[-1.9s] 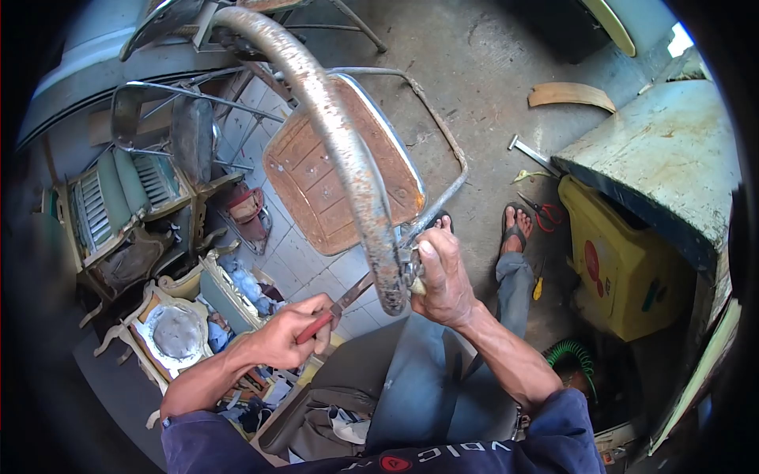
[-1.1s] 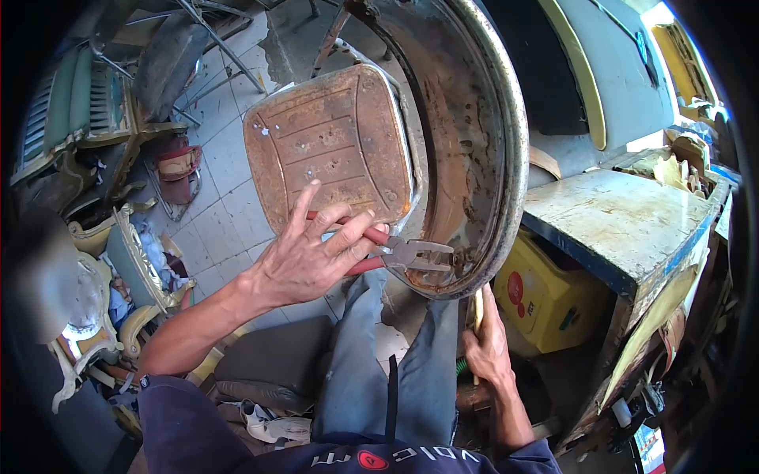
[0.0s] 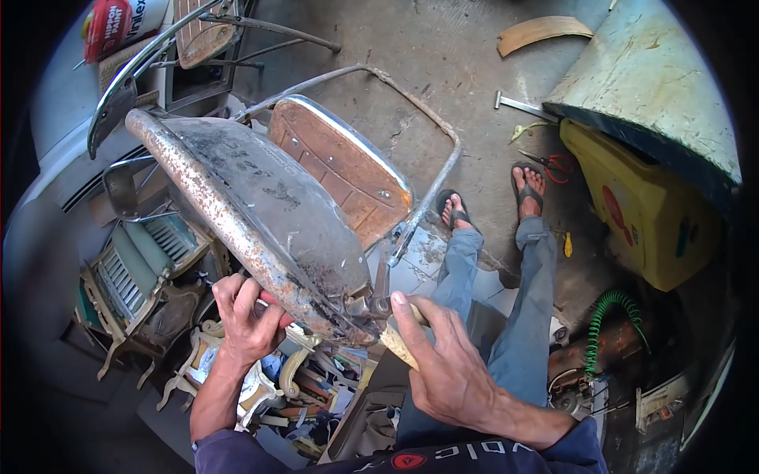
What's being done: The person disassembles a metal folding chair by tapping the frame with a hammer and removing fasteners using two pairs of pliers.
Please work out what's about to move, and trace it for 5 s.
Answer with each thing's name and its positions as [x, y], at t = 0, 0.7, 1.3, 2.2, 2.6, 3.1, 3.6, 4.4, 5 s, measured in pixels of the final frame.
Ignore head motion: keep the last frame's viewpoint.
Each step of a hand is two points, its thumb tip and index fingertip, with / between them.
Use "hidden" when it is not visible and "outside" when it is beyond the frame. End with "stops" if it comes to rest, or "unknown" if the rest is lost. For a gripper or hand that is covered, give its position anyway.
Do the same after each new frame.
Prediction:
red-handled pliers: [277, 309] [279, 311] [280, 312] [302, 291] [305, 284] [306, 281] [304, 282] [302, 287] [306, 283]
yellow-handled pincers: [400, 338] [403, 335] [403, 331] [407, 316] [424, 356] [448, 350] [441, 362] [443, 361] [440, 331]
left hand: [292, 310]/[273, 302] [293, 314]/[270, 305] [289, 313]/[270, 308] [285, 300]/[290, 284] [281, 282]/[282, 259] [299, 293]/[289, 268] [303, 286]/[282, 262] [305, 296]/[280, 266] [305, 297]/[288, 276]
right hand: [420, 359]/[397, 295] [421, 353]/[402, 280] [425, 342]/[398, 280] [426, 327]/[393, 272] [433, 380]/[403, 295] [458, 372]/[428, 292] [437, 395]/[423, 303] [441, 391]/[422, 300] [436, 337]/[412, 277]

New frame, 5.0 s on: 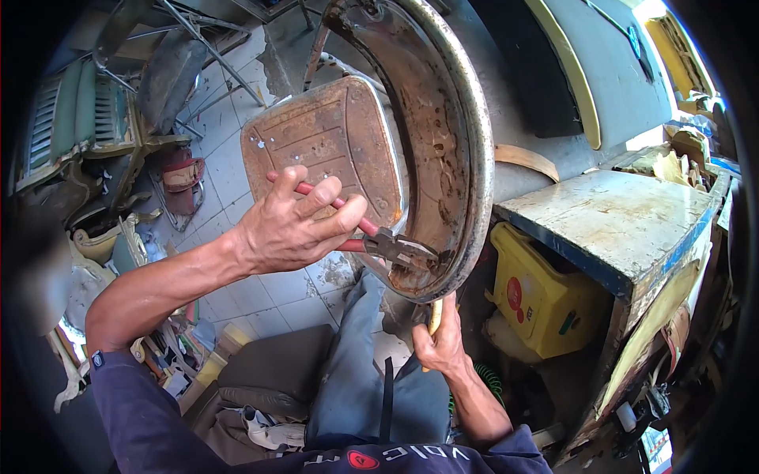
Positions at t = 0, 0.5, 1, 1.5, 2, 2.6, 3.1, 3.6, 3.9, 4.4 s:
red-handled pliers: [365, 236] [353, 230] [325, 231] [315, 238] [311, 246] [310, 248] [339, 247] [344, 246] [352, 250] [368, 240]
yellow-handled pincers: [435, 318] [427, 306] [435, 316] [433, 314] [437, 311] [423, 304] [419, 272] [429, 290] [435, 300] [441, 317]
left hand: [348, 248]/[350, 221] [335, 222]/[358, 203] [330, 216]/[326, 194] [314, 213]/[322, 209] [308, 220]/[319, 216] [305, 243]/[304, 239] [295, 261]/[314, 259] [298, 281]/[341, 253] [318, 255]/[342, 234] [341, 252]/[355, 220]
right hand: [421, 324]/[431, 270] [418, 322]/[443, 262] [435, 349]/[449, 280] [437, 340]/[448, 275] [434, 341]/[453, 275] [417, 320]/[443, 261] [401, 274]/[439, 248] [415, 280]/[439, 246] [429, 301]/[444, 256] [433, 329]/[451, 272]

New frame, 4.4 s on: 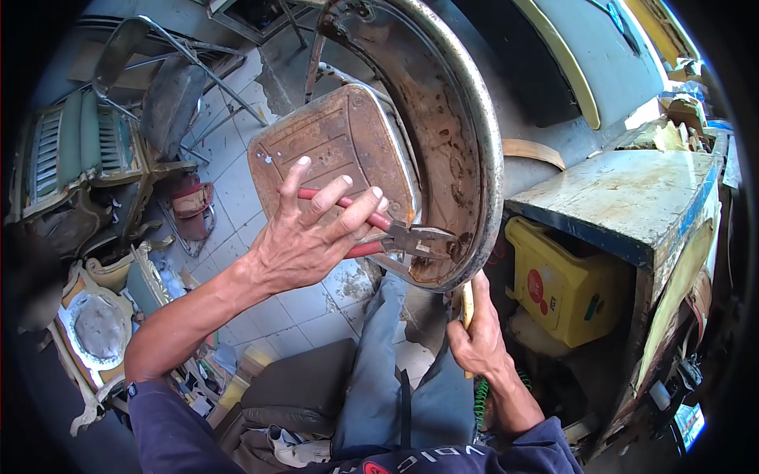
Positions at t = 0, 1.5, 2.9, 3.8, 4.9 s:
red-handled pliers: [384, 235] [381, 228] [336, 239] [328, 247] [362, 242]
yellow-handled pincers: [466, 308] [467, 314] [444, 287] [456, 297] [461, 300]
left hand: [358, 249]/[369, 215] [363, 247]/[372, 216] [329, 244]/[331, 236] [341, 249]/[318, 242] [342, 245]/[353, 231]
right hand: [459, 322]/[471, 260] [459, 330]/[466, 264] [442, 321]/[455, 260] [451, 318]/[469, 252] [451, 323]/[471, 254]

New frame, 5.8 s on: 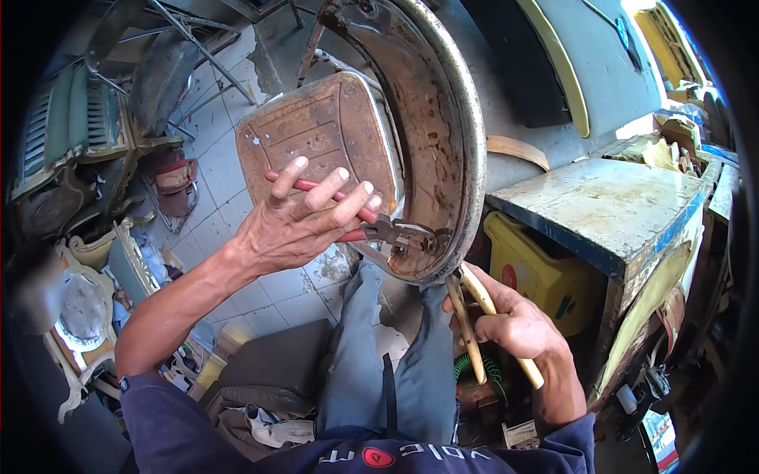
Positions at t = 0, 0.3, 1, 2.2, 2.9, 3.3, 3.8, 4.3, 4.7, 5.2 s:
red-handled pliers: [368, 224] [364, 231] [365, 233] [391, 245] [392, 272] [392, 257] [356, 264] [368, 233] stops
yellow-handled pincers: [478, 313] [479, 313] [454, 314] [459, 310] [455, 299] [446, 295] [483, 309] [502, 298] [499, 305] [461, 316]
left hand: [349, 234]/[365, 204] [347, 241]/[354, 213] [355, 248]/[347, 226] [444, 275]/[397, 237] [425, 277]/[405, 266] [436, 280]/[410, 266] [356, 293]/[354, 265] [343, 241]/[353, 223] [338, 234]/[340, 217] [341, 232]/[345, 193]
right hand: [477, 332]/[451, 262] [477, 331]/[450, 266] [449, 328]/[449, 257] [452, 333]/[467, 273] [464, 325]/[455, 264] [452, 319]/[447, 255] [479, 321]/[452, 268] [503, 309]/[459, 266] [497, 309]/[456, 263] [455, 327]/[449, 260]

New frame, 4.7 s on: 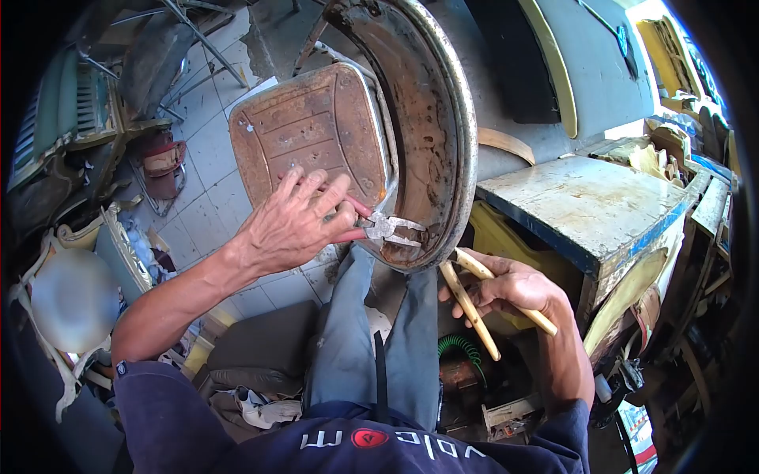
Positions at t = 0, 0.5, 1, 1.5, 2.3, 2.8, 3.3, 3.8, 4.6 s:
red-handled pliers: [364, 223] [365, 223] [360, 225] [361, 231] [347, 222] [334, 223] [329, 226] [342, 228] [331, 232]
yellow-handled pincers: [482, 294] [447, 302] [397, 285] [450, 303] [426, 284] [425, 279] [420, 271] [421, 280] [410, 275]
left hand: [338, 226]/[339, 210] [340, 224]/[345, 189] [320, 219]/[344, 185] [312, 237]/[351, 197] [341, 227]/[354, 191] [322, 225]/[346, 191] [323, 233]/[334, 192] [334, 233]/[346, 195] [319, 235]/[340, 196]
right hand: [479, 298]/[443, 255] [441, 312]/[436, 251] [391, 260]/[389, 242] [446, 324]/[440, 263] [434, 314]/[435, 259] [429, 303]/[437, 247] [419, 287]/[429, 237] [418, 303]/[434, 245] [404, 290]/[426, 236]

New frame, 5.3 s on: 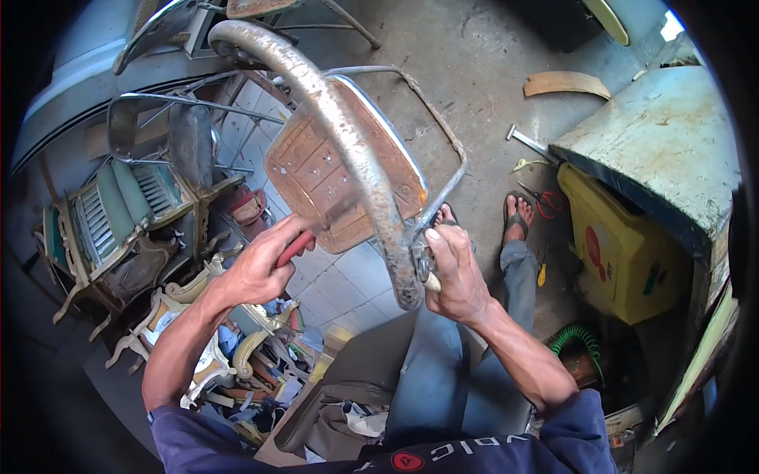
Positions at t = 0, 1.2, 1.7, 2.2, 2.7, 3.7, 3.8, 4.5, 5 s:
red-handled pliers: [312, 232] [338, 260] [342, 260] [344, 258] [339, 258] [338, 259] [337, 259] [335, 258] [343, 259]
yellow-handled pincers: [429, 275] [460, 351] [459, 352] [463, 348] [468, 344] [447, 297] [447, 316] [480, 342] [466, 341]
left hand: [284, 261]/[319, 231] [336, 275]/[314, 231] [342, 274]/[318, 234] [342, 270]/[322, 232] [341, 270]/[322, 235] [339, 273]/[324, 234] [338, 273]/[322, 233] [344, 273]/[325, 234] [345, 271]/[326, 237]
right hand: [429, 272]/[427, 233] [446, 361]/[433, 312] [448, 363]/[429, 321] [450, 358]/[435, 323] [458, 363]/[436, 306] [435, 294]/[427, 256] [437, 309]/[429, 261] [469, 355]/[444, 306] [461, 352]/[435, 298]

